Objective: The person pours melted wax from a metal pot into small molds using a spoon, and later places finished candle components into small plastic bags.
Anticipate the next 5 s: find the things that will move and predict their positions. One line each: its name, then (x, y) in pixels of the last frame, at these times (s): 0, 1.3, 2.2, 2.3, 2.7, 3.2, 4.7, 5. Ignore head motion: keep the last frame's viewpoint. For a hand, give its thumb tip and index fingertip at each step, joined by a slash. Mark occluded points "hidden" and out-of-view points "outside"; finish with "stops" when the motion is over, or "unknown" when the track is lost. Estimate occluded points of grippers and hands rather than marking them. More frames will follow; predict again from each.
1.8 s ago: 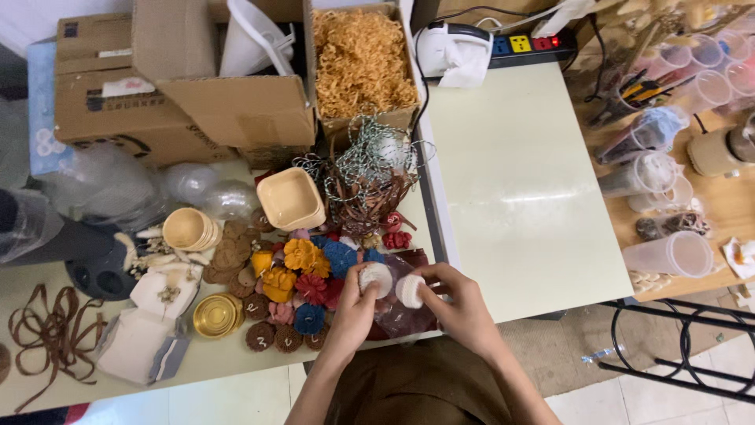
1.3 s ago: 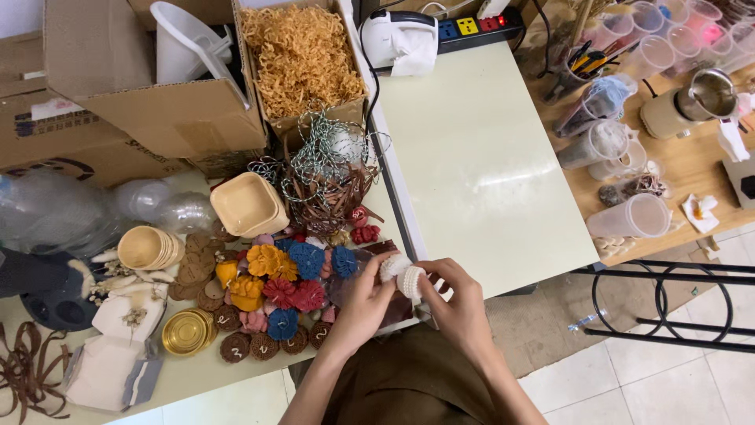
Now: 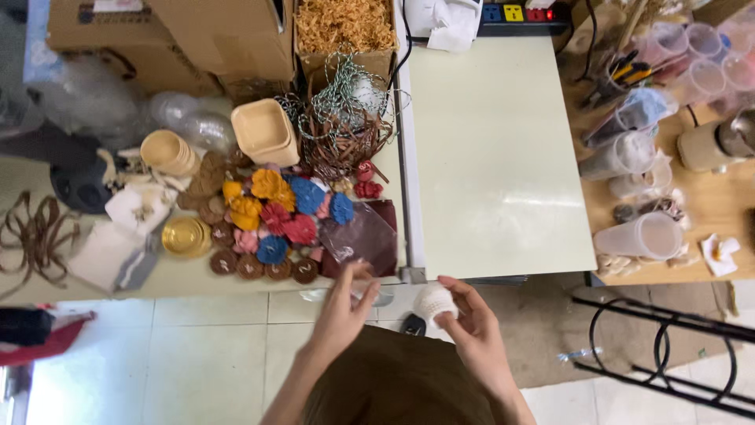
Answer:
white ribbed stack of round pieces: (435, 303) (572, 330) (599, 273) (597, 265) (530, 221) (536, 216) (592, 185) (578, 190)
clear plastic bag: (357, 240) (328, 176) (494, 200) (487, 191) (482, 186) (486, 172) (507, 151) (513, 135)
left hand: (381, 293)/(369, 266) (281, 170)/(286, 164) (482, 246)/(507, 225) (486, 248)/(497, 227) (489, 234)/(490, 216) (497, 222)/(491, 198) (477, 197)/(481, 200) (502, 209)/(491, 214)
right hand: (442, 315)/(442, 282) (583, 339)/(571, 312) (610, 283)/(592, 270) (606, 274)/(589, 257) (542, 225)/(521, 219) (547, 218)/(526, 215) (607, 187)/(574, 177) (591, 189)/(561, 183)

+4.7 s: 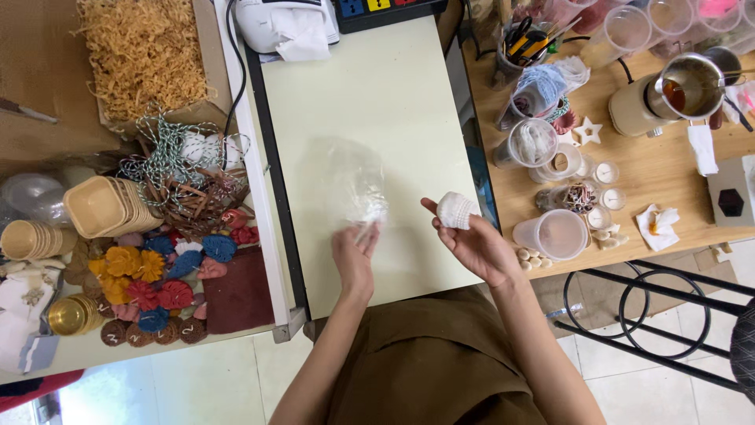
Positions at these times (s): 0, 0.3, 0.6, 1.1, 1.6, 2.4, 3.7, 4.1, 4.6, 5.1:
white ribbed stack of round pieces: (455, 210) (448, 213) (445, 213) (440, 213) (419, 201) hidden (388, 176) (395, 157) (417, 168) (429, 188)
clear plastic bag: (356, 185) (360, 165) (360, 165) (360, 165) (364, 166) (393, 170) (391, 166) (396, 166) (422, 184) (450, 216)
left hand: (352, 228)/(358, 229) (380, 237)/(375, 241) (366, 212)/(369, 185) (368, 209)/(371, 192) (377, 197)/(374, 194) (404, 202)/(401, 195) (376, 166)/(382, 153) (396, 173)/(407, 165) (413, 193)/(401, 167) (402, 179)/(403, 170)
right hand: (466, 214)/(441, 200) (456, 213)/(436, 203) (454, 214)/(433, 205) (449, 213)/(427, 207) (430, 202)/(410, 197) (404, 211)/(407, 184) (391, 213)/(388, 197) (402, 208)/(394, 186) (421, 211)/(415, 184) (454, 238)/(439, 217)

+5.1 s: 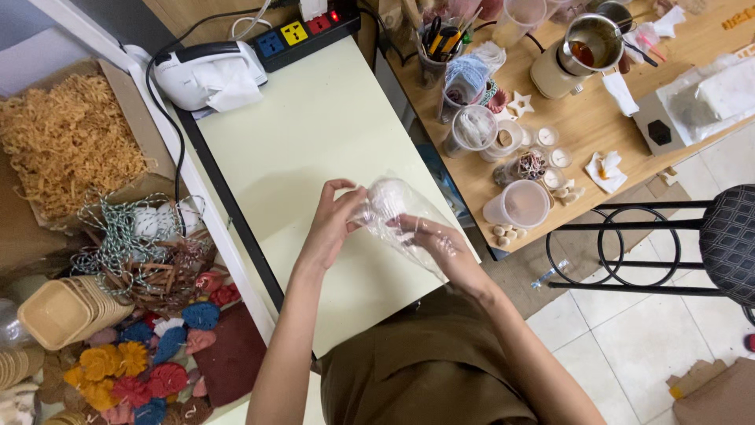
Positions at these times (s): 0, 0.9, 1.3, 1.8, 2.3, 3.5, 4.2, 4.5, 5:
white ribbed stack of round pieces: (385, 197) (413, 221) (388, 212) (378, 220) (366, 250) (393, 261) (403, 266) (404, 266) (409, 263)
clear plastic bag: (403, 221) (438, 242) (413, 233) (392, 175) (359, 203) (388, 246) (403, 265) stops
left hand: (357, 195)/(358, 185) (397, 207)/(417, 211) (386, 209)/(390, 202) (372, 221)/(354, 203) (351, 241)/(360, 232) (374, 258)/(379, 240) (385, 267)/(374, 228) (385, 259)/(393, 249) (384, 252)/(384, 262)
right hand: (419, 238)/(401, 222) (430, 266)/(427, 228) (424, 258)/(407, 231) (403, 224)/(401, 202) (384, 227)/(370, 220) (406, 244)/(395, 238) (431, 248)/(428, 259) (436, 252)/(427, 256) (431, 258)/(425, 248)

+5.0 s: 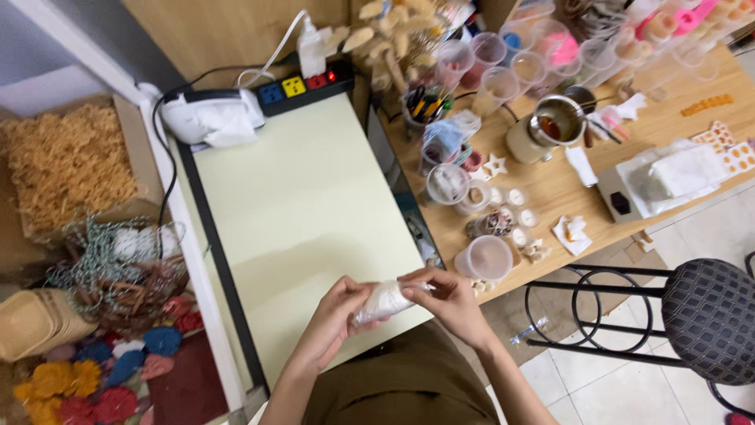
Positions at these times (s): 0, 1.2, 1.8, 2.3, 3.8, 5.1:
white ribbed stack of round pieces: (387, 299) (393, 334) outside outside outside outside
clear plastic bag: (387, 301) (398, 339) outside outside outside outside
left hand: (363, 286)/(364, 296) (375, 358)/(365, 337) outside outside outside outside
right hand: (407, 295)/(403, 285) (410, 314)/(410, 311) outside (485, 404)/(474, 398) (142, 362)/(101, 367) (113, 364)/(114, 353)

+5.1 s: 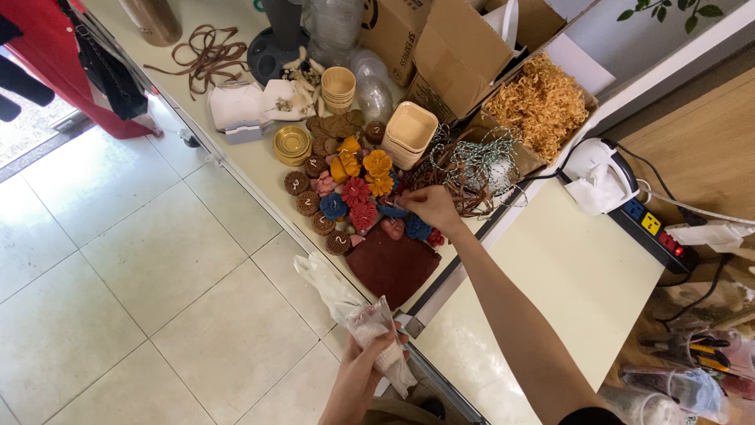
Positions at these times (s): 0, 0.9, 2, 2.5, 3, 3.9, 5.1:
white ribbed stack of round pieces: (380, 345) (521, 315) (492, 343) (492, 343) (492, 343) (492, 343) (525, 347)
clear plastic bag: (381, 342) (529, 322) (509, 348) (509, 348) (509, 348) (505, 336) (530, 352)
small white wax flower: hidden (571, 332) (563, 271) (528, 331) (563, 410) (563, 368) (565, 370)
small white wax flower: hidden (479, 233) (462, 248) (529, 286) hidden hidden hidden
left hand: (390, 330)/(377, 316) (539, 312)/(537, 304) (457, 254)/(435, 242) (496, 282)/(491, 279) (567, 399)/(550, 399) (535, 375)/(530, 364) (509, 363)/(495, 343)
right hand: (400, 204)/(401, 198) (572, 358)/(577, 347) (565, 279)/(569, 271) (542, 329)/(542, 320) (575, 410)/(574, 393) (578, 369)/(564, 359) (580, 371)/(563, 361)

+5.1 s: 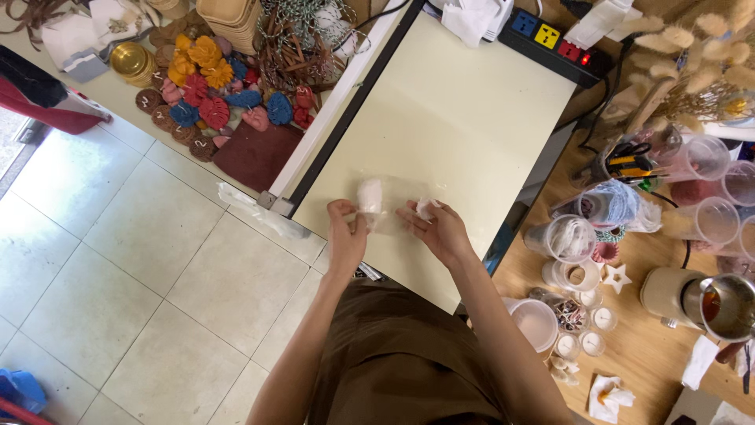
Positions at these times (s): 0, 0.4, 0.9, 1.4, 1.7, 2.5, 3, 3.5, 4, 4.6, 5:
white ribbed stack of round pieces: (370, 196) (360, 197) (364, 205) (360, 215) (371, 201) (385, 203) (399, 197) (531, 235) (618, 307) (608, 387) outside
clear plastic bag: (390, 203) (385, 202) (373, 210) (382, 228) (389, 228) (400, 220) (418, 219) (535, 260) (616, 338) outside outside
left hand: (362, 216)/(349, 202) (392, 224)/(377, 221) (404, 234)/(398, 232) (350, 217)/(360, 193) (360, 205)/(367, 183) (378, 223)/(383, 187) (394, 192)/(393, 185) (526, 227)/(536, 204) (611, 294)/(625, 288) (595, 388)/(612, 383) outside
right hand: (432, 205)/(420, 201) (423, 205)/(418, 200) (397, 232)/(390, 226) (381, 248)/(372, 241) (384, 244)/(368, 226) (402, 226)/(406, 226) (408, 221)/(416, 218) (529, 263)/(562, 256) (620, 333)/(662, 321) (580, 403)/(597, 416) outside

